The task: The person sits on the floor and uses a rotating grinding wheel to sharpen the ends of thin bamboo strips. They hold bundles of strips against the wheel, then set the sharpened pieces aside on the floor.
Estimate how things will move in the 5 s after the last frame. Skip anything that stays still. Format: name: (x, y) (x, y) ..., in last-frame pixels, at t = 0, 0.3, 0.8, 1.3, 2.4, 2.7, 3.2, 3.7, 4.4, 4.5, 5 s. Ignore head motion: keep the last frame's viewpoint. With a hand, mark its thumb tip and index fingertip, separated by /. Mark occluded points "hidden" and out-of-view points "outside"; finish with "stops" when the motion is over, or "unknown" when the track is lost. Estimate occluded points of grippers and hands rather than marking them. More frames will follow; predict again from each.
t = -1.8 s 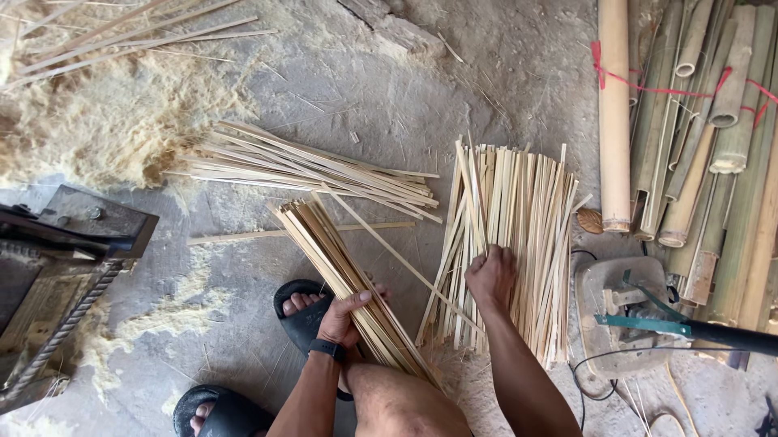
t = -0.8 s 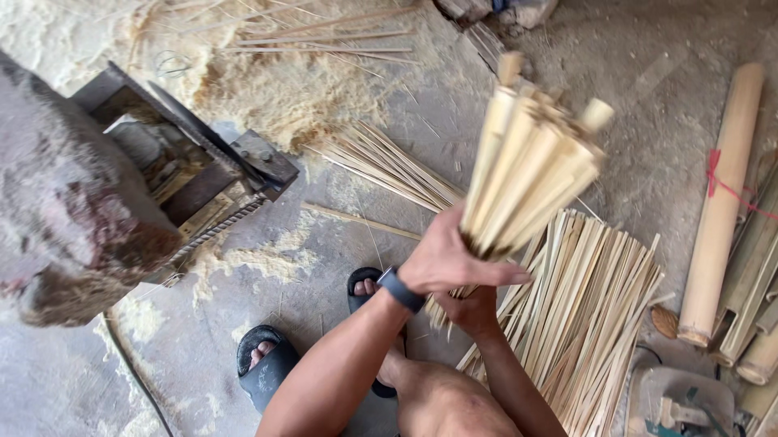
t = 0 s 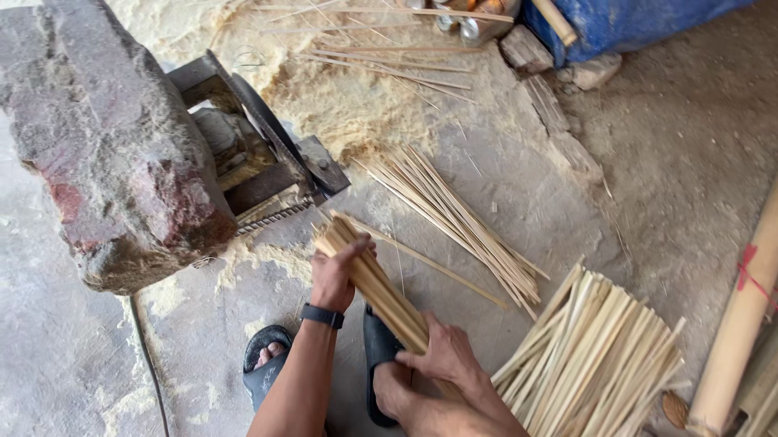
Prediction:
bundle of thin bamboo strips: (387, 297) (381, 298) (371, 290) (366, 280) (369, 281) (367, 283) (365, 281) (364, 286) (360, 282) (360, 282) (368, 282)
thin bamboo strip: hidden hidden (388, 243) (339, 208) hidden hidden hidden hidden hidden hidden hidden
thin bamboo strip: hidden hidden hidden hidden hidden hidden (362, 244) (343, 212) hidden hidden hidden
left hand: (366, 242)/(360, 230) (354, 245)/(352, 231) (340, 234)/(340, 230) (333, 232)/(333, 219) (333, 233)/(338, 224) (336, 232)/(338, 224) (336, 227)/(335, 222) (329, 235)/(333, 227) (329, 224)/(330, 221) (329, 224)/(330, 222) (338, 225)/(336, 220)
right hand: (403, 352)/(420, 318) (378, 278)/(383, 266) (389, 252)/(387, 252) (350, 221)/(351, 226) (356, 225)/(352, 214) (350, 220)/(346, 213) (363, 246)/(362, 242) (348, 217)/(348, 218) (336, 205)/(337, 210) (331, 198)/(334, 205) (365, 239)/(361, 233)

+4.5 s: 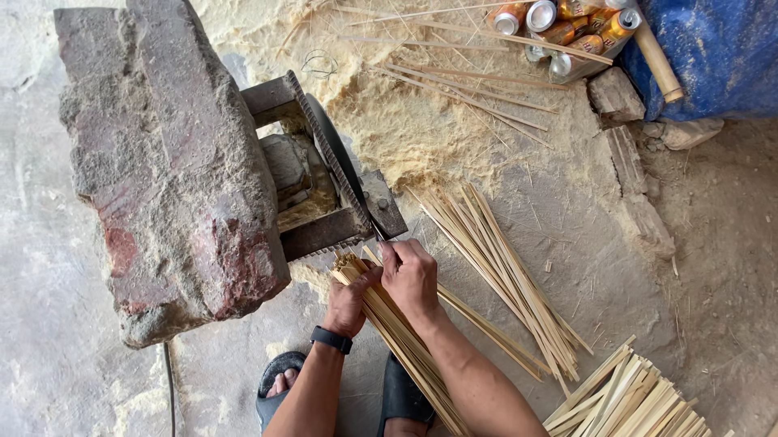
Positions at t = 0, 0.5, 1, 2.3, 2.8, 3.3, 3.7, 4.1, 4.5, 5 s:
bundle of thin bamboo strips: (399, 342) (408, 345) (403, 342) (405, 343) (403, 342) (410, 346) (402, 352) (388, 354) (407, 342) (404, 342)
thin bamboo strip: hidden (411, 293) (387, 248) hidden hidden hidden hidden hidden hidden hidden
thin bamboo strip: hidden hidden hidden (416, 307) (385, 242) hidden hidden hidden hidden hidden
thin bamboo strip: hidden hidden hidden hidden hidden hidden hidden (380, 286) (408, 267) (398, 260)
left hand: (376, 271)/(377, 266) (387, 274)/(384, 266) (383, 276)/(386, 264) (387, 275)/(387, 269) (380, 281)/(384, 266) (390, 277)/(392, 271) (366, 301)/(361, 288) (341, 314)/(344, 297) (381, 276)/(380, 273) (378, 277)/(379, 268)
right hand: (384, 244)/(386, 250) (412, 294)/(409, 285) (394, 263)/(394, 262) (414, 304)/(420, 290) (389, 254)/(389, 247) (410, 298)/(408, 290) (395, 298)/(402, 280) (400, 299)/(402, 299) (420, 284)/(419, 278) (412, 280)/(408, 276)

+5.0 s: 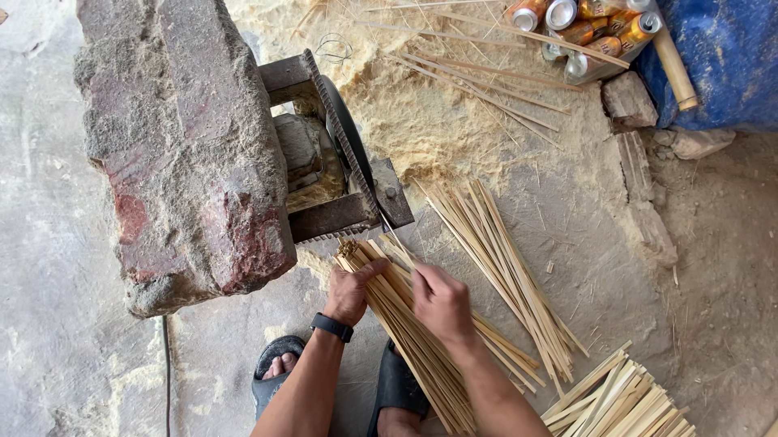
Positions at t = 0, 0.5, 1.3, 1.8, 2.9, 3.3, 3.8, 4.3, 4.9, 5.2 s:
right hand: (416, 272)/(412, 267) (428, 291)/(423, 288) (424, 283)/(435, 269) (399, 246)/(397, 237) (398, 243)/(396, 246) (426, 280)/(438, 264) (410, 261)/(407, 257) (419, 290)/(430, 275) (403, 254)/(401, 253) (418, 283)/(420, 270)

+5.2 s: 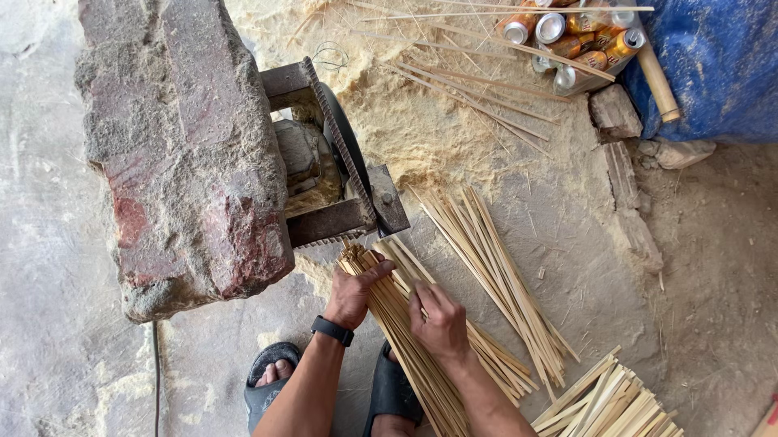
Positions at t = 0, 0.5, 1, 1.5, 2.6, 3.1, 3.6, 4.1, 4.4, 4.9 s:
thin bamboo strip: (413, 291) (386, 243) hidden hidden hidden hidden hidden hidden hidden hidden
thin bamboo strip: hidden hidden hidden hidden hidden hidden hidden (408, 271) (392, 242) hidden
right hand: (412, 289)/(414, 276) (394, 259)/(394, 250) (410, 272)/(409, 265) (418, 291)/(431, 276) (417, 288)/(427, 265) (398, 260)/(397, 253) (396, 320)/(404, 307) (418, 291)/(418, 292) (394, 254)/(395, 256) (408, 297)/(406, 292)

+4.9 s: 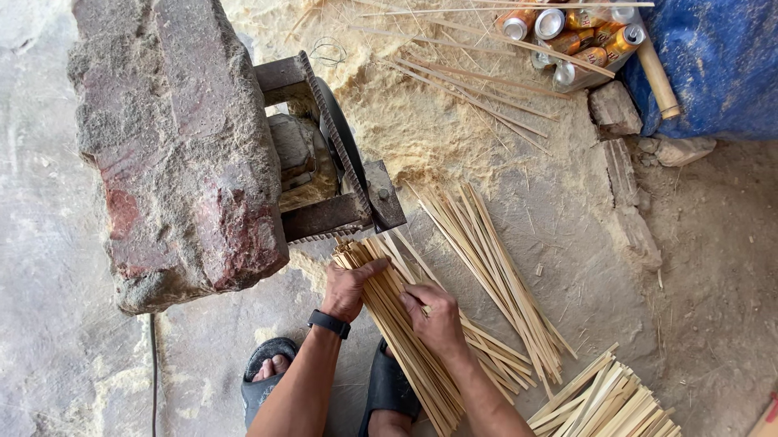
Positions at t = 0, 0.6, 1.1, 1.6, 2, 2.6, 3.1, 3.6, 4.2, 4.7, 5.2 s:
thin bamboo strip: hidden hidden (405, 265) (398, 250) hidden hidden hidden hidden hidden hidden hidden
right hand: (404, 293)/(402, 288) (390, 247)/(388, 249) (411, 280)/(410, 274) (408, 267)/(407, 263) (413, 286)/(411, 282) (413, 275)/(412, 271) (394, 254)/(392, 253) (407, 262)/(405, 254) (411, 286)/(409, 280) (393, 253)/(392, 249) (424, 296)/(423, 296)

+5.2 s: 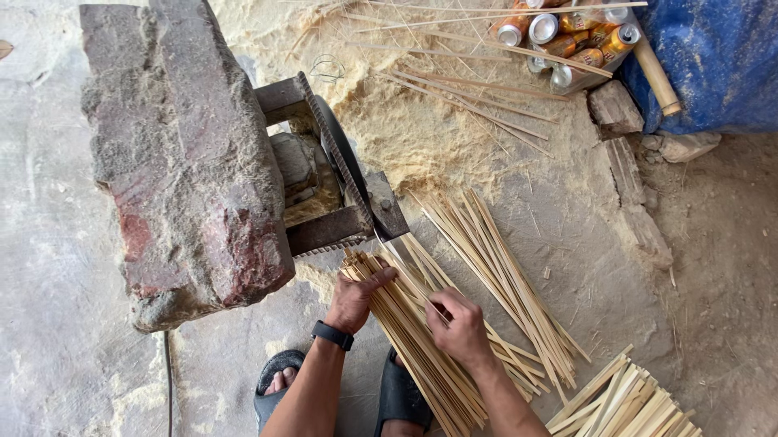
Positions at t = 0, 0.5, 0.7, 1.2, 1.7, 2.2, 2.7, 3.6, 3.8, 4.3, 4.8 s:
bundle of thin bamboo strips: (410, 341) (408, 339) (406, 339) (403, 339) (393, 345) (397, 345) (397, 343) (400, 363) (395, 353) (401, 348) (408, 344)
thin bamboo strip: (423, 296) (419, 281) (417, 276) (409, 272) (427, 324) (441, 321) (498, 282) (512, 285) stops
left hand: (389, 272)/(387, 264) (383, 258)/(387, 262) (384, 259)/(386, 261) (374, 268)/(376, 266) (355, 280)/(355, 277) (356, 278)/(356, 276) (358, 275)/(358, 275) (348, 288)/(356, 291) (356, 287)/(355, 284) (364, 290)/(362, 279) (382, 285)/(383, 279)
right hand: (430, 304)/(429, 304) (421, 280)/(419, 274) (416, 269)/(413, 267) (409, 271)/(407, 273) (377, 244)/(393, 249) (431, 295)/(435, 296) (476, 276)/(484, 281) (345, 300)/(339, 312) (548, 244)/(541, 237) (419, 284)/(423, 282) (429, 288)/(420, 287)

